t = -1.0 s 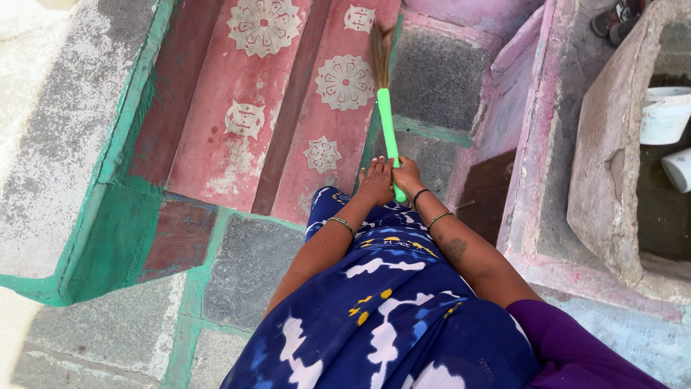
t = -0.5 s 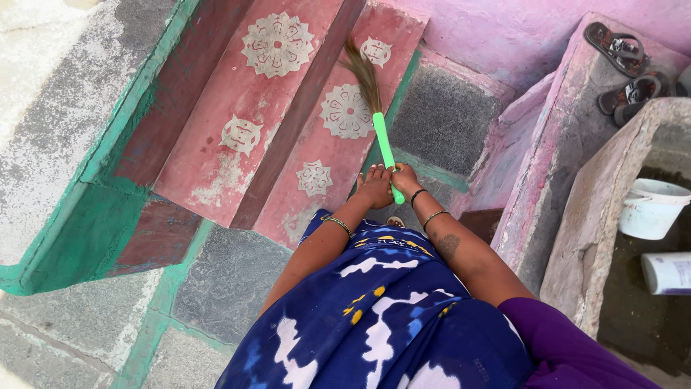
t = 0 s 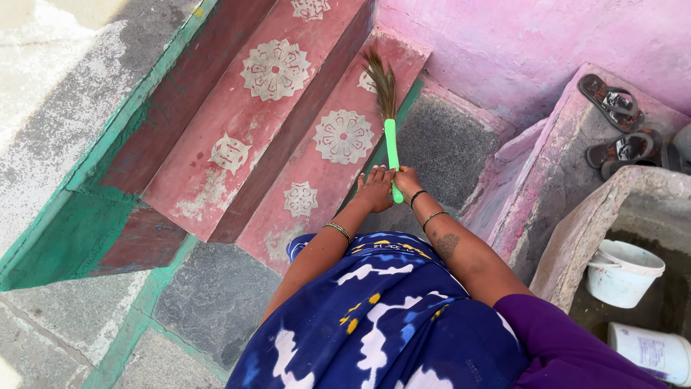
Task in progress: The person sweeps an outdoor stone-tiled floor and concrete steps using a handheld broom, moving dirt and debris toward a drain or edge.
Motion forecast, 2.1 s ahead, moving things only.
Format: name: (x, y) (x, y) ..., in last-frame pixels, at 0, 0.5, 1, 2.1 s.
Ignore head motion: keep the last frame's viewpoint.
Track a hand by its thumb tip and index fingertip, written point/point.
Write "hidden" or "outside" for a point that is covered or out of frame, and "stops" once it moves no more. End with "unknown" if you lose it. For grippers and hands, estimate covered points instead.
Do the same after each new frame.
grass broom with green handle: (390, 125) (417, 107) (349, 54) (282, 121)
left hand: (392, 205)/(393, 168) (398, 190)/(392, 150) (366, 177)/(354, 135) (344, 212)/(312, 184)
right hand: (389, 168)/(387, 171) (391, 154)/(398, 152) (357, 134)/(367, 114) (316, 187)/(321, 170)

